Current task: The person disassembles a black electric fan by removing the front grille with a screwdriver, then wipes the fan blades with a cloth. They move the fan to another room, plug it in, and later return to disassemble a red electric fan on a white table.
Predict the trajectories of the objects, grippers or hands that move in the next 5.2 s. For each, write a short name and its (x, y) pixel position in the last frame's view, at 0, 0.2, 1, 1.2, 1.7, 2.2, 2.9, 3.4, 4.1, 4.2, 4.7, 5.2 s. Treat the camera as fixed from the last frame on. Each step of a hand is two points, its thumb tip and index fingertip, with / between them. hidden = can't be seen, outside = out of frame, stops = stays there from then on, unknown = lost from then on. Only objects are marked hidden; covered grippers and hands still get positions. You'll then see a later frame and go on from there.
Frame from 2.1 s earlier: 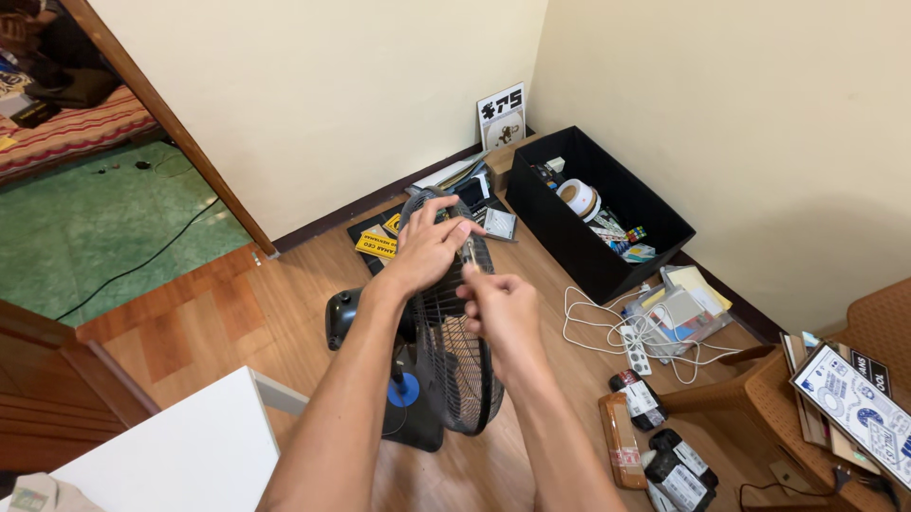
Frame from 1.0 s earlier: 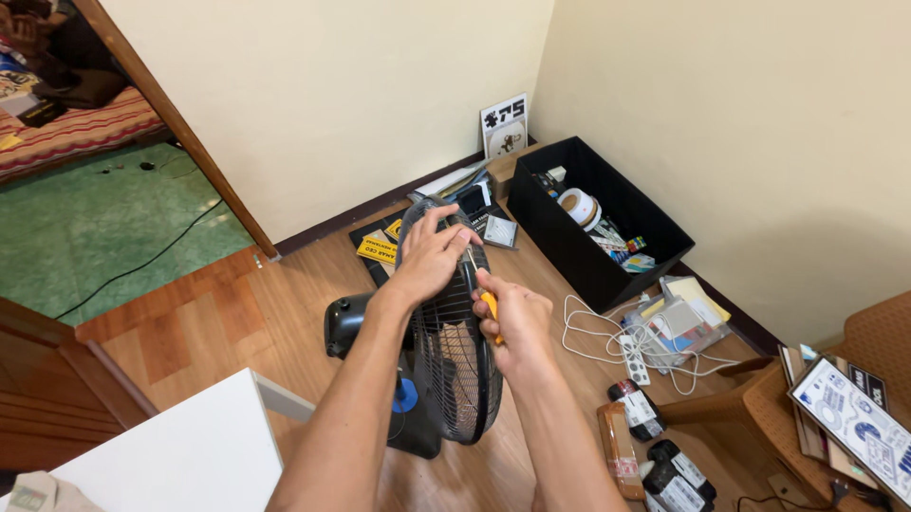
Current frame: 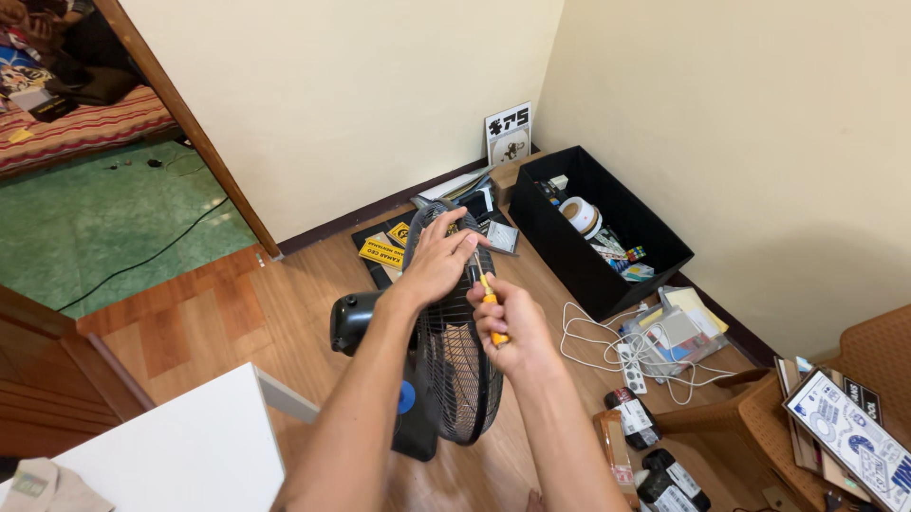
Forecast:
black standing fan: (433, 338) (435, 333) (403, 326) (403, 326) (403, 326) (447, 306) (464, 234) (462, 231) (485, 221) stops
orange-handled screwdriver: (488, 296) (485, 287) outside outside outside stops
beige patterned cloth: (50, 489) (50, 489) (50, 489) (50, 489) (50, 489) (50, 489) (50, 489) (50, 489) (50, 489) (50, 489) outside (130, 275)
left hand: (471, 237)/(484, 244) (475, 235)/(480, 216) outside outside (366, 385)/(347, 367) (400, 351)/(393, 285) (465, 285)/(409, 263) (477, 277)/(411, 267) (302, 395)/(284, 390) (245, 439)/(227, 427) (196, 496)/(164, 503) (280, 343)/(259, 327)
right hand: (489, 274)/(482, 285) (486, 284)/(485, 300) (262, 510)/(280, 475) (275, 507)/(286, 483) (365, 298)/(367, 291) (443, 282)/(487, 216) (476, 205)/(459, 147) (477, 195)/(456, 134) (381, 306)/(364, 284) (351, 344)/(331, 328) (247, 446)/(230, 435) (327, 341)/(313, 327)

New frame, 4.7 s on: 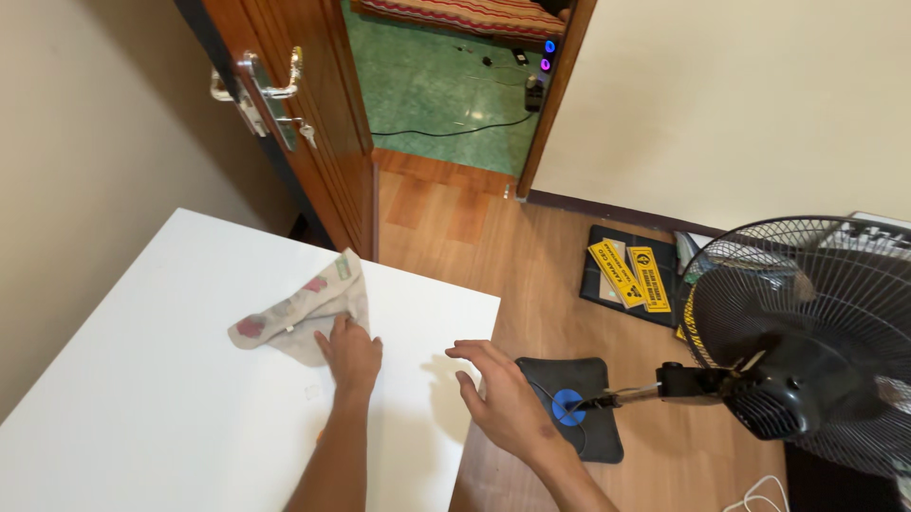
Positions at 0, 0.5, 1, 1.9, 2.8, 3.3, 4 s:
black standing fan: (804, 373) (804, 373) (804, 373) (837, 349) (854, 355) (872, 376) (889, 365)
beige patterned cloth: (310, 313) (545, 291) (832, 362) (840, 370) (821, 379) (849, 388) (652, 410)
left hand: (372, 338)/(354, 323) (524, 306)/(520, 278) (803, 372)/(831, 367) (853, 399)/(861, 377) (776, 410)/(770, 348) (760, 396)/(761, 366) (813, 403)/(779, 324)
right hand: (458, 377)/(451, 355) (578, 355)/(577, 332) (807, 395)/(819, 375) (832, 407)/(882, 404) (803, 398)/(824, 381) (807, 392)/(827, 369) (707, 421)/(712, 410)

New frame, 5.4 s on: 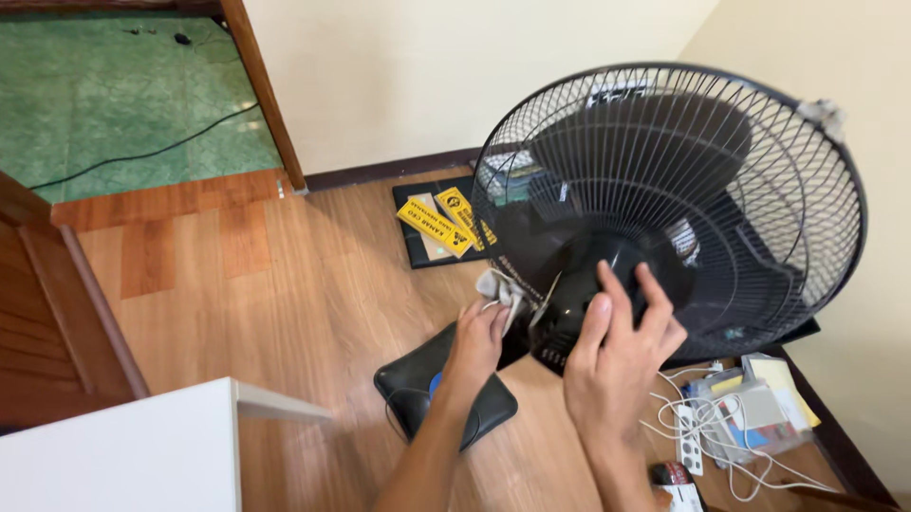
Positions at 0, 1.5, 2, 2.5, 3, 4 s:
black standing fan: (626, 270) outside outside (653, 333) (641, 265) hidden
beige patterned cloth: (501, 292) (265, 451) outside outside outside hidden
left hand: (502, 310)/(505, 307) outside outside (486, 407)/(470, 360) (498, 352)/(499, 348) (292, 186)/(208, 171)
right hand: (601, 301)/(601, 269) outside/(238, 491) (294, 492)/(297, 451) (517, 339)/(630, 302) (535, 347)/(607, 276) (169, 69)/outside

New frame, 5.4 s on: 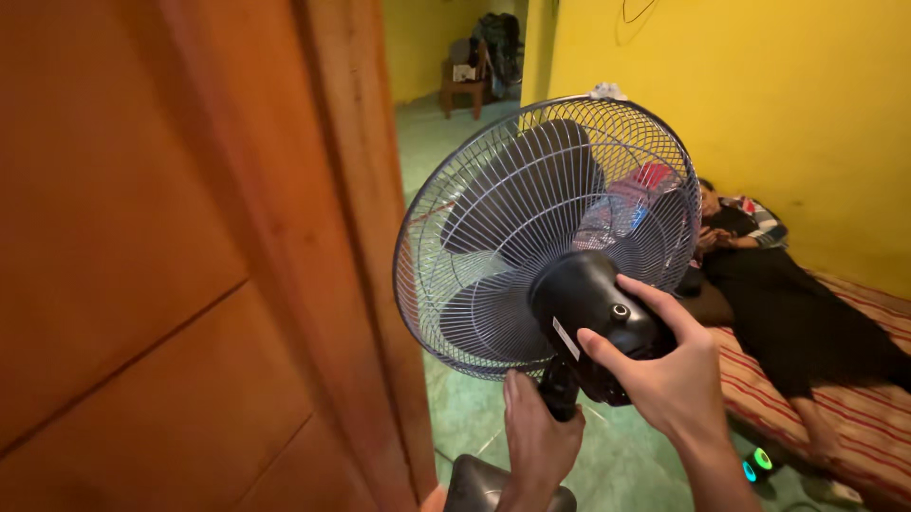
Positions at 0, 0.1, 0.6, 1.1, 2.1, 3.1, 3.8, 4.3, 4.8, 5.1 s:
black standing fan: (569, 292) (552, 228) (471, 33) (437, 3) (444, 4) (434, 17) (429, 52) (423, 73) (414, 76) (411, 77)
left hand: (575, 406)/(538, 375) (560, 354)/(530, 323) (494, 155)/(473, 140) (457, 95)/(439, 88) (457, 55)/(446, 53) (445, 60)/(435, 58) (438, 90)/(428, 89) (428, 111)/(424, 116) (422, 120)/(407, 113) (413, 126)/(410, 130)
right hand: (585, 338)/(617, 281) (568, 284)/(597, 236) (480, 94)/(492, 67) (473, 53)/(478, 39) (466, 67)/(454, 73) (447, 72)/(440, 75) (433, 112)/(428, 116) (427, 126)/(423, 127) (428, 136)/(422, 140) (426, 155)/(424, 160)

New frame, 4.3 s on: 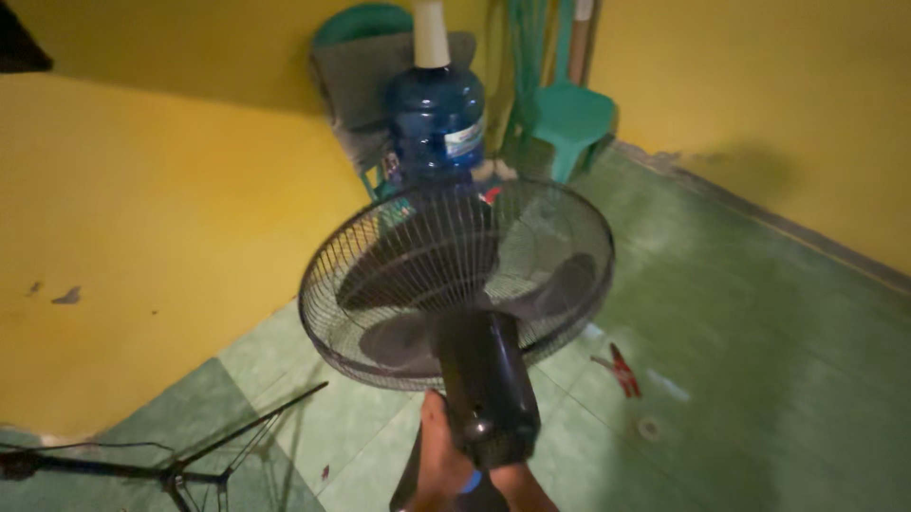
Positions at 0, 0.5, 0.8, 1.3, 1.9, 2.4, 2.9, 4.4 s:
black standing fan: (470, 334) (464, 292) (447, 291) (447, 291) (447, 291) (447, 291) (447, 291) hidden
left hand: (468, 405)/(462, 392) (468, 379)/(433, 332) (405, 390)/(408, 379) (361, 369)/(375, 374) (456, 451)/(454, 440) (515, 388)/(528, 382) outside unknown
right hand: (481, 396)/(485, 375) (477, 409)/(467, 392) (446, 435)/(427, 443) (405, 431)/(366, 471) (367, 383)/(375, 384) (536, 409)/(531, 394) outside unknown

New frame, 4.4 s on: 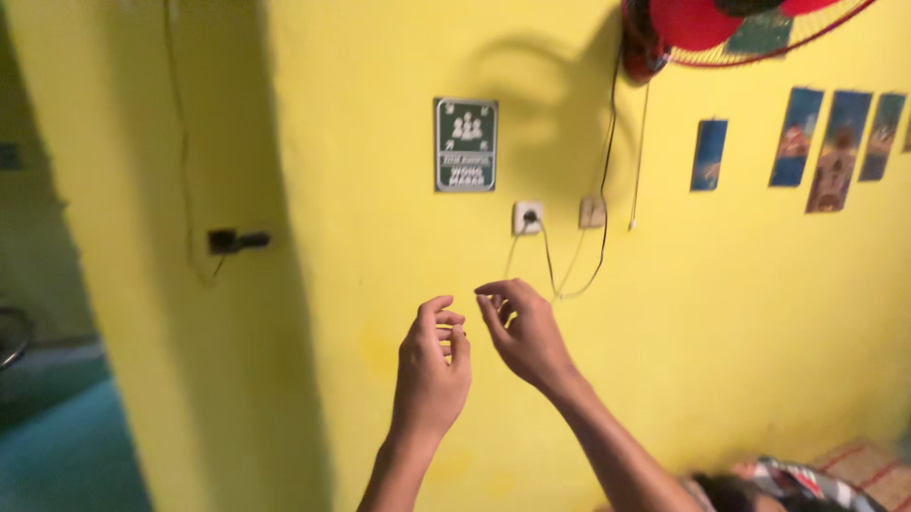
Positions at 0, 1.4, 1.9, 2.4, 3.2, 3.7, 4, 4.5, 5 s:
red and black wall fan: (719, 26) (719, 26) (719, 26) (719, 26) outside outside outside outside outside
left hand: (461, 329)/(449, 301) (682, 172)/(687, 142) (695, 168)/(728, 118) (754, 87)/(758, 81) (789, 48)/(780, 36) (788, 59)/(779, 47) (793, 62)/(781, 57) (762, 93)/(755, 88) (703, 44)/(703, 58)
right hand: (481, 299)/(482, 293) (691, 238)/(691, 235) (752, 157)/(756, 153) (852, 53)/(863, 51) outside (838, 1)/outside (845, 3)/outside outside (833, 44)/(843, 52)

